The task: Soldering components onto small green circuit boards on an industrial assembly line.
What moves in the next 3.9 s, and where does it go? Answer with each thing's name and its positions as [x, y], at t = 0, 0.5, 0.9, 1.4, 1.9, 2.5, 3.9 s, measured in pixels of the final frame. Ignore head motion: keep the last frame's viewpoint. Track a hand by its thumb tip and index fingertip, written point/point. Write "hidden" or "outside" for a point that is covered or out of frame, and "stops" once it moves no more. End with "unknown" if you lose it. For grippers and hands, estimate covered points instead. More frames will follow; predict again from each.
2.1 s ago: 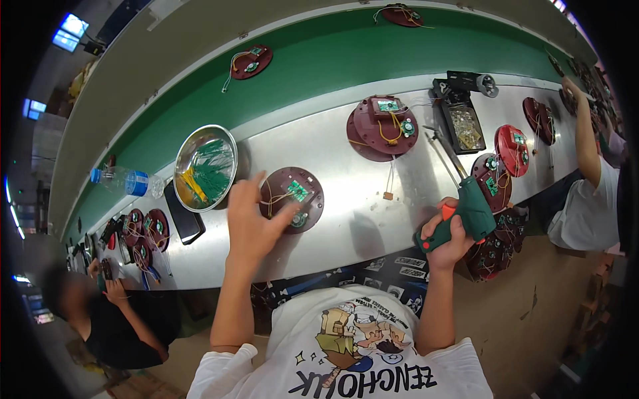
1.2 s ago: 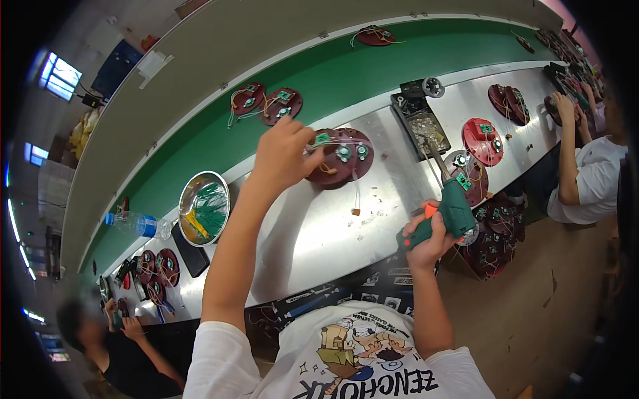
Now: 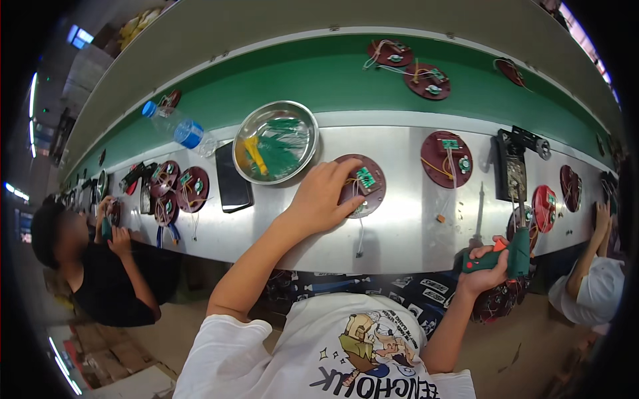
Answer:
green soldering gun: [514, 255] [515, 251] [514, 251] [509, 251] [434, 243] [433, 237] [435, 244]
left hand: [357, 194]/[360, 164] [259, 145]/[263, 134] [297, 137]/[297, 133] [327, 156]/[328, 152] [354, 189]/[354, 184] stops
right hand: [509, 250]/[499, 237] [509, 249]/[500, 235] [507, 248]/[499, 235] [499, 252]/[493, 236] [415, 260]/[418, 246] [418, 255]/[414, 234] [416, 260]/[418, 243]

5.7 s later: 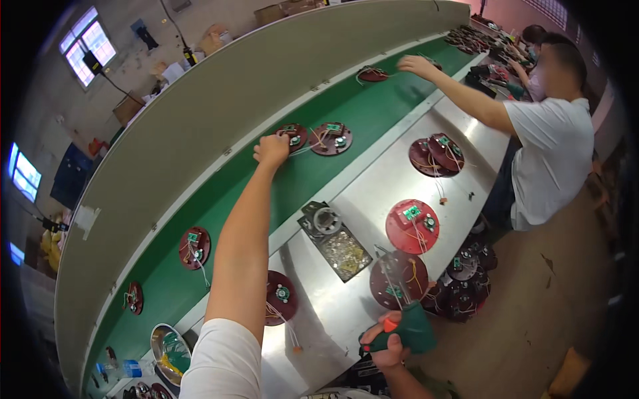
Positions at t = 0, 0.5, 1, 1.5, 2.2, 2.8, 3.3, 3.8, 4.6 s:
green soldering gun: [412, 328] [427, 301] [425, 292] [422, 293] [346, 367] [348, 365] stops
maroon disc with circuit board: [291, 138] [234, 343] [238, 362] stops
left hand: [286, 133]/[275, 139] [232, 324]/[232, 330] [190, 346]/[185, 342] [190, 343]/[189, 340] [250, 361]/[244, 359] [253, 357]/[248, 356] [254, 357]/[248, 356] [248, 365]/[242, 362] [254, 368]/[245, 363]
right hand: [390, 338]/[392, 317] [413, 306]/[403, 291] [417, 295]/[398, 286] [413, 294]/[394, 287] [333, 382]/[330, 360] [338, 379]/[332, 364] stops

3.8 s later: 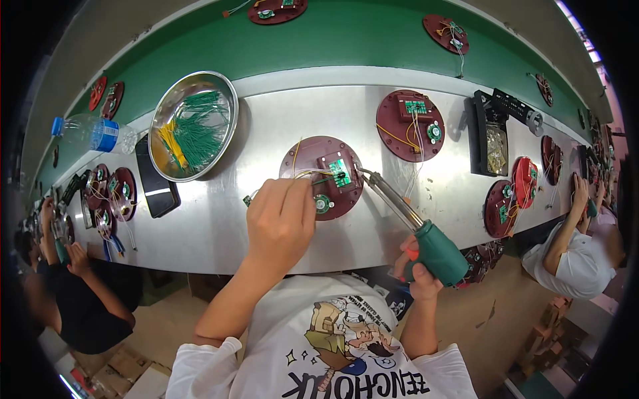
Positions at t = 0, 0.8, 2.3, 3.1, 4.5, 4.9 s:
green soldering gun: [437, 251] [436, 252] [442, 252] [441, 252] [406, 266] [409, 263]
left hand: [306, 193]/[306, 183] [312, 201]/[308, 188] [276, 187]/[267, 191] [263, 206]/[255, 198] [295, 198]/[295, 187] [297, 202]/[297, 189]
right hand: [417, 270]/[408, 240] [413, 269]/[408, 241] [419, 266]/[414, 240] [418, 265]/[413, 240] [377, 272]/[378, 257] [380, 275]/[379, 264]

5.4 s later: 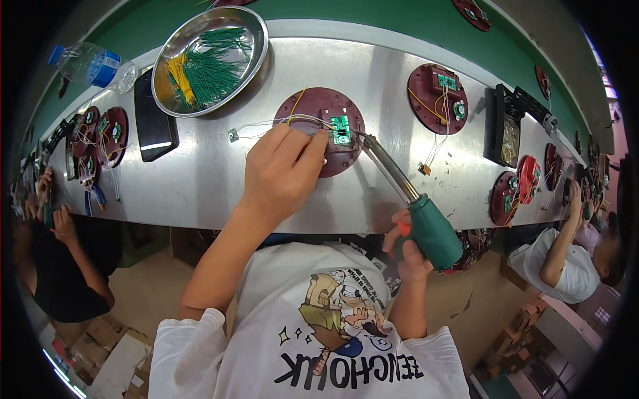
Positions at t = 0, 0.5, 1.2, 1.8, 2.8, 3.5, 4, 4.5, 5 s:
green soldering gun: [431, 231] [474, 238] [480, 238] [495, 234] [502, 222] [433, 231] [430, 231] [447, 229] [446, 228]
maroon disc with circuit board: [318, 132] [347, 124] [483, 3] stops
maroon disc with circuit board: [471, 13] [471, 13] [498, 29] [468, 98] [337, 136] stops
left hand: [315, 155]/[323, 134] [335, 152]/[319, 85] [481, 18]/[482, 2] [435, 65]/[420, 57] [227, 60]/[224, 58] [334, 146]/[338, 138] [332, 147]/[334, 140] [332, 148]/[336, 141] [320, 138]/[317, 133]
right hand: [402, 244]/[401, 213] [453, 242]/[450, 216] [473, 240]/[469, 215] [486, 234]/[482, 212] [497, 220]/[489, 201] [413, 243]/[410, 210] [406, 240]/[405, 215] [427, 246]/[419, 215] [425, 244]/[418, 214]

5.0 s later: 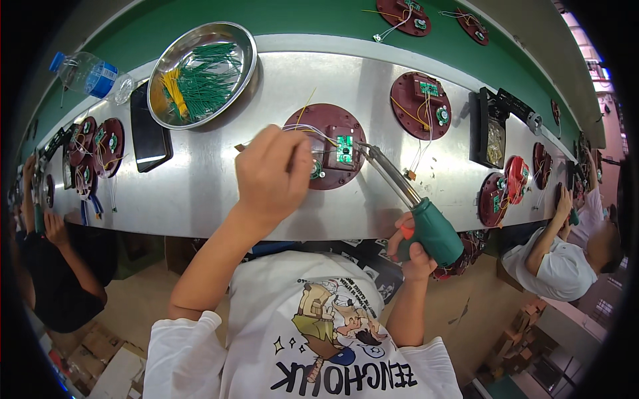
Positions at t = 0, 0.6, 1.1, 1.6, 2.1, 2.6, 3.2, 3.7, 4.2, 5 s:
green soldering gun: [434, 231] [425, 238] [436, 236] [449, 229] [483, 232] [486, 236] [483, 228] [490, 220] [498, 217] [497, 216]
maroon disc with circuit board: [323, 146] [323, 146] [323, 146] [323, 146] [317, 12] outside stops
maroon disc with circuit board: [403, 15] [403, 15] [403, 15] [403, 15] [403, 15] [471, 33] outside [396, 107] [383, 131] [383, 131]
bright red disc with circuit board: outside outside outside outside outside outside [400, 24] [341, 71] [331, 169] [279, 176]
left hand: [308, 149]/[305, 144] [321, 162]/[325, 153] [322, 163]/[324, 155] [319, 163]/[321, 155] [312, 35]/[305, 6] [446, 19]/[439, 10] outside [392, 70]/[342, 47] [319, 165]/[341, 126] [274, 155]/[296, 143]
right hand: [414, 248]/[407, 219] [403, 253]/[398, 221] [418, 256]/[405, 223] [433, 244]/[418, 221] [473, 235]/[467, 211] [479, 235]/[471, 215] [472, 226]/[469, 209] [480, 219]/[476, 203] [488, 216]/[483, 200] [492, 214]/[481, 197]

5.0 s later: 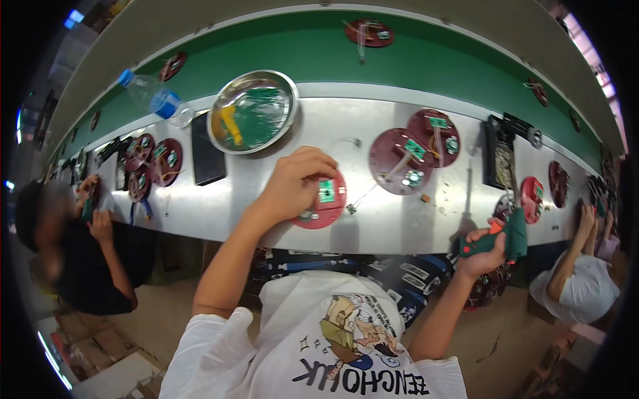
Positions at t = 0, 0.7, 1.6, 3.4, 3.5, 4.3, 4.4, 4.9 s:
green soldering gun: [512, 235] [514, 236] [515, 235] [432, 260] [432, 261] [444, 253] [444, 253] [438, 254]
bright red disc with circuit board: [316, 197] [334, 188] stops
left hand: [312, 182]/[331, 172] [267, 111]/[270, 102] [257, 99]/[266, 88] [332, 199]/[332, 192] [331, 199]/[332, 192] [331, 195]/[331, 190] [331, 198]/[332, 191] [320, 205]/[326, 189]
right hand: [506, 234]/[496, 219] [507, 234]/[498, 220] [508, 233]/[498, 220] [410, 269]/[409, 247] [409, 269]/[409, 248] [425, 269]/[416, 243] [425, 268]/[416, 243] [417, 270]/[413, 241]

